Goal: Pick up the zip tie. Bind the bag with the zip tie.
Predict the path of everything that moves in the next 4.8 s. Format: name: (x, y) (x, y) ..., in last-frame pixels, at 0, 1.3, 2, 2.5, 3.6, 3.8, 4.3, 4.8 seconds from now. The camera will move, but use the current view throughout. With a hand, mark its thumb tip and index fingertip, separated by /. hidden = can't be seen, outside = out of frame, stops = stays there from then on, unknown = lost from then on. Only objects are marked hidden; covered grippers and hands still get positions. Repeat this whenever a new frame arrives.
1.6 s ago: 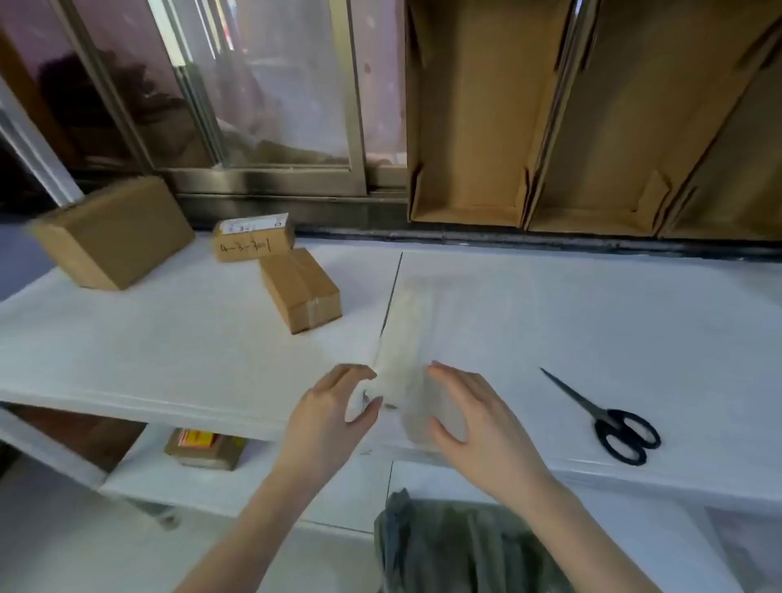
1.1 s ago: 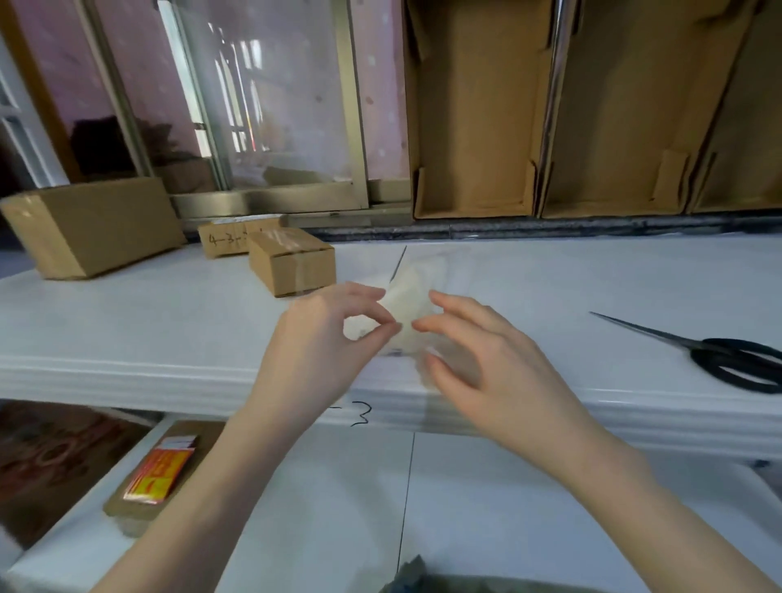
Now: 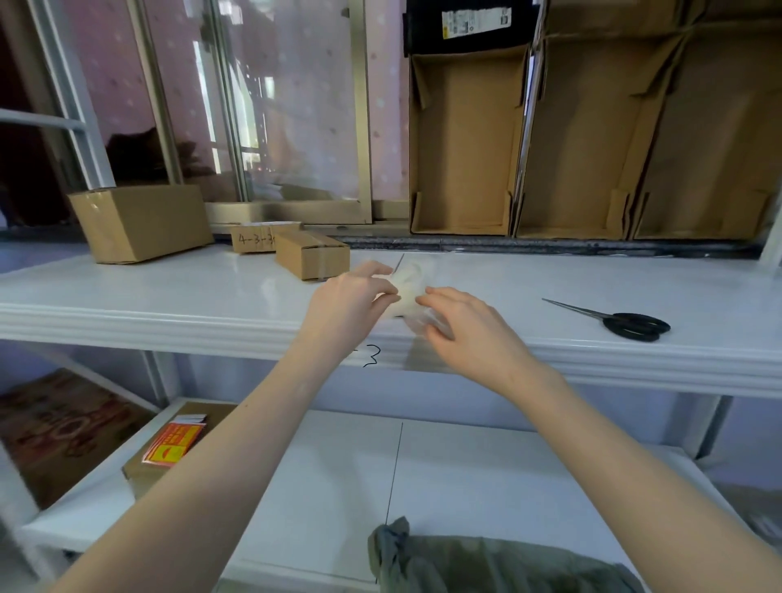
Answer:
green woven sack: (489, 566) (489, 566) outside outside outside outside outside outside
left hand: (395, 291)/(394, 293) (589, 587)/(563, 534) outside/(554, 592) outside (625, 546)/(659, 574) (554, 571)/(522, 545) (546, 587)/(565, 578) (535, 567)/(487, 537)
right hand: (430, 321)/(416, 298) outside outside outside outside outside/(620, 589) outside/(590, 588) outside/(609, 574)

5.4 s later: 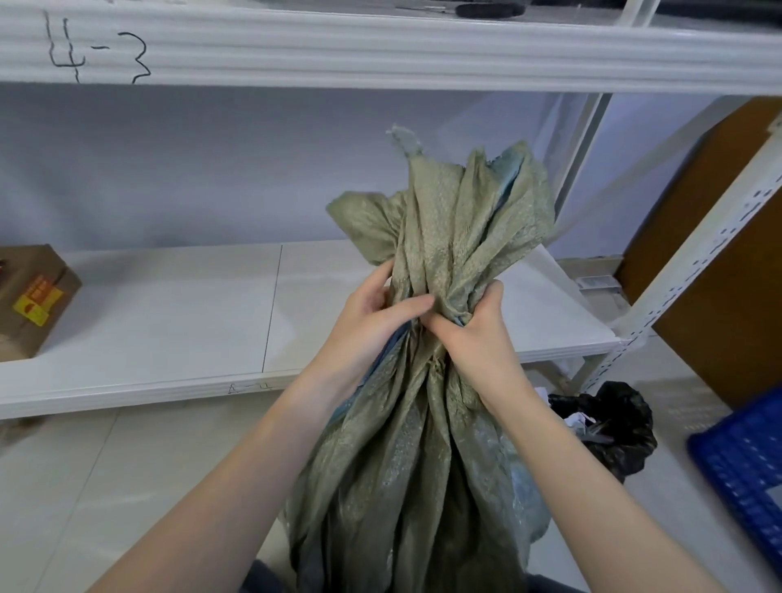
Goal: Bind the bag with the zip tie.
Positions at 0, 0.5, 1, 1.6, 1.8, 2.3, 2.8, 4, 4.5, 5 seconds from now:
white zip tie: hidden hidden (508, 262) (489, 299) (484, 309) (493, 303) (530, 303) (494, 308) (488, 304) (500, 306)
green woven sack: (415, 422) (425, 427) (430, 422) (436, 425) (434, 431) (431, 436) (433, 437) (434, 445) (432, 447) (430, 440)
left hand: (431, 296)/(431, 259) (495, 313)/(466, 284) (448, 284)/(457, 271) (469, 288)/(465, 263) (469, 288)/(464, 262) (467, 300)/(460, 273) (459, 282)/(456, 254) (473, 284)/(452, 256) (467, 283)/(454, 257) (456, 305)/(405, 313)
right hand: (420, 306)/(456, 280) (425, 317)/(446, 274) (473, 301)/(490, 303) (487, 309)/(473, 327) (484, 315)/(468, 314) (486, 310)/(481, 311) (540, 284)/(540, 292) (468, 304)/(464, 315) (452, 305)/(455, 322) (465, 302)/(467, 318)

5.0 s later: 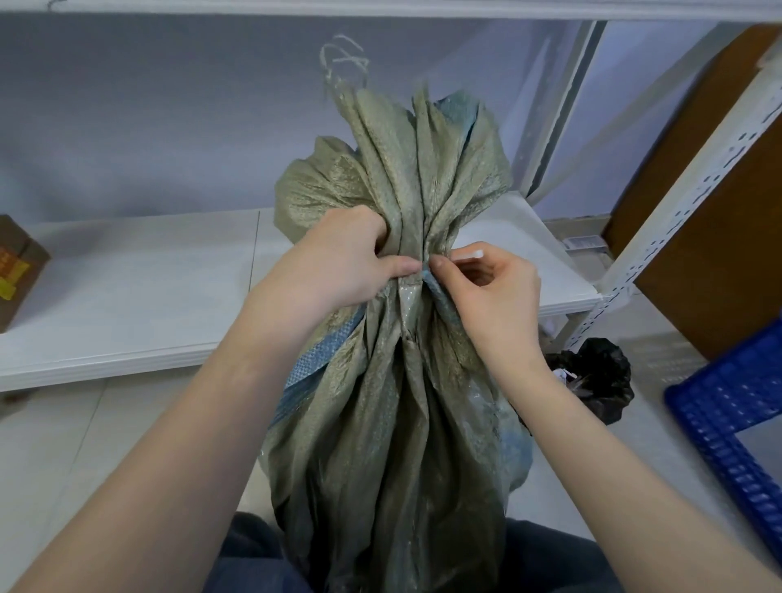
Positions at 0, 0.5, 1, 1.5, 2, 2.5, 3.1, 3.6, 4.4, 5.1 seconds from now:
white zip tie: (468, 256) (466, 254) (468, 251) (445, 269) (466, 261) (457, 257) (458, 255) (457, 256) (454, 256) (445, 257)
left hand: (424, 257)/(369, 265) (417, 245)/(367, 210) (411, 244)/(395, 201) (436, 288)/(433, 276) (461, 261)/(455, 263) (445, 255)/(447, 262) (442, 253)/(438, 264) (444, 256)/(440, 266) (444, 253)/(450, 245) (451, 261)/(449, 251)
right hand: (434, 254)/(435, 269) (433, 252)/(441, 261) (439, 250)/(443, 257) (444, 245)/(448, 270) (445, 264)/(446, 277) (451, 259)/(434, 258) (454, 256)/(434, 261) (454, 256)/(436, 262) (474, 251)/(445, 279) (445, 249)/(438, 257)

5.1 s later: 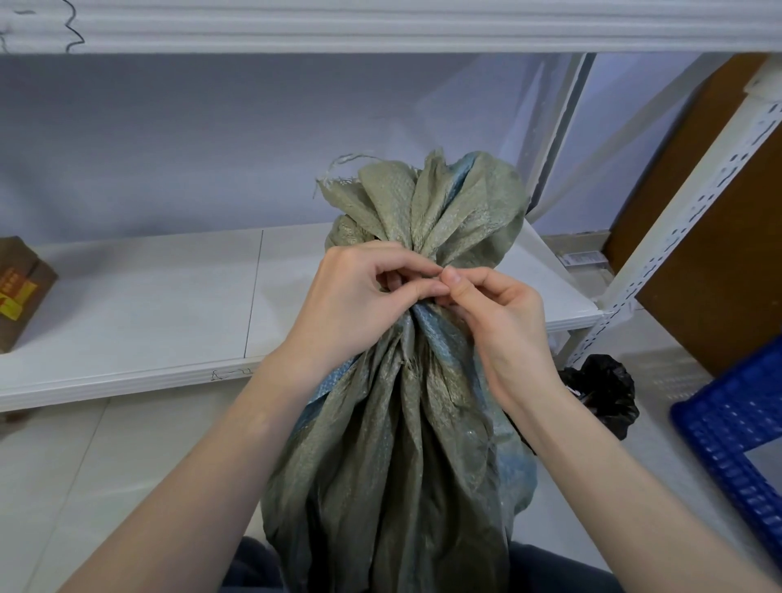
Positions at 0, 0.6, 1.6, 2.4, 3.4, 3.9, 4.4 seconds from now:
white zip tie: (442, 280) (440, 283) (424, 285) (417, 280) (415, 273) stops
left hand: (448, 284)/(446, 274) (441, 283)/(437, 283) (420, 287)/(415, 290) (394, 282)/(389, 280) (403, 296)/(402, 235) (401, 235)/(387, 147) outside
right hand: (442, 272)/(435, 280) (459, 261)/(454, 277) (439, 272)/(429, 312) (487, 251)/(467, 297) (426, 287)/(426, 273) (468, 211)/(484, 178) outside

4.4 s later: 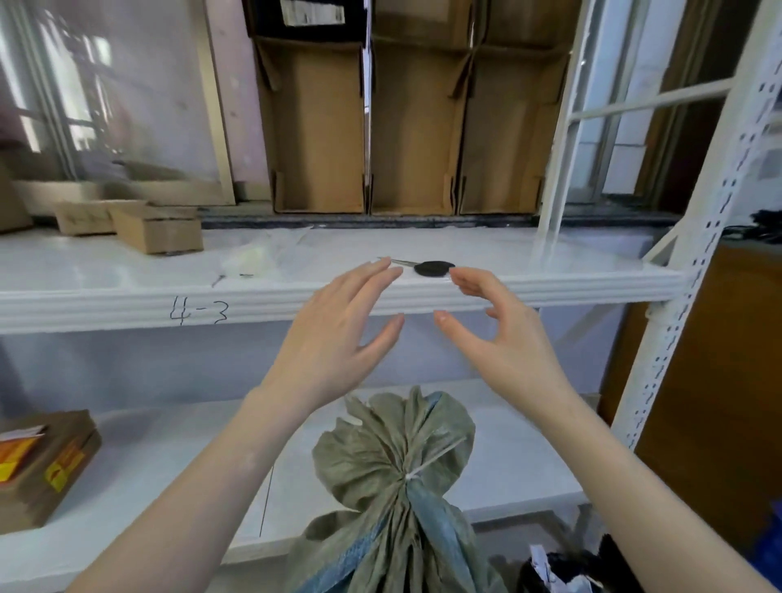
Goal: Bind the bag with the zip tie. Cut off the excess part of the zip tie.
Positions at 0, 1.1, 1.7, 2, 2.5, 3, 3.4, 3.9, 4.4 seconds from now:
white zip tie: (418, 471) (418, 471) (418, 471) (418, 471) (418, 471) (418, 471) (405, 475) (401, 477) (407, 475)
black-handled scissors: (426, 267) (439, 267) (424, 357) (419, 394) (435, 427) (475, 456) (453, 488) (455, 508) (440, 509)
left hand: (401, 315)/(400, 266) (419, 302)/(417, 279) (469, 365)/(459, 362) (464, 424)/(423, 377) (452, 476)/(440, 418) (436, 487)/(441, 441) (413, 455)/(415, 453) (417, 446)/(404, 456) (432, 445)/(413, 452)
right hand: (435, 310)/(443, 267) (449, 263)/(445, 266) (446, 383)/(438, 381) (457, 454)/(435, 416) (428, 452)/(419, 451) (444, 464)/(456, 470) (429, 499)/(453, 503) (436, 533)/(468, 527) (431, 534)/(466, 521)

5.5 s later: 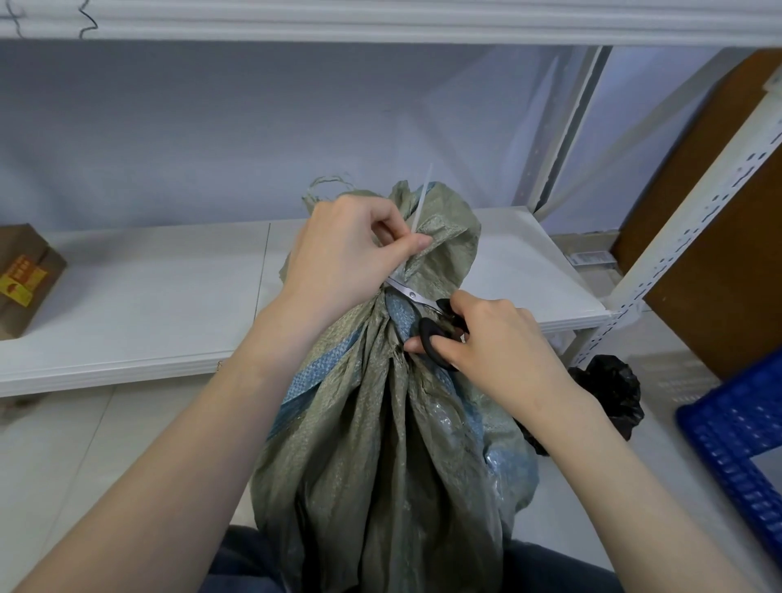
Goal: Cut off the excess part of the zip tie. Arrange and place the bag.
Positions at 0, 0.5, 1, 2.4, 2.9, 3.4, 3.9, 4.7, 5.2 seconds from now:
white zip tie: (401, 269) (390, 286) (391, 289) (391, 289) (391, 289) (391, 289) hidden hidden hidden
black-handled scissors: (433, 308) (438, 307) (461, 257) outside outside outside hidden hidden hidden
white zip tie tail piece: hidden hidden (367, 104) outside (490, 52) (650, 276) (618, 385) (591, 417) (592, 401)
left hand: (434, 235)/(411, 250) (436, 231)/(412, 245) (391, 119)/(400, 124) outside (431, 104)/(449, 82) (591, 274)/(615, 258) (582, 382)/(592, 353) (563, 375)/(576, 346) (565, 401)/(572, 385)
right hand: (398, 338)/(455, 328) (409, 328)/(470, 334) (452, 290)/(479, 261) outside (461, 71)/(459, 65) (666, 237)/(653, 231) (636, 377)/(625, 369) (595, 383)/(598, 360) (586, 427)/(589, 419)

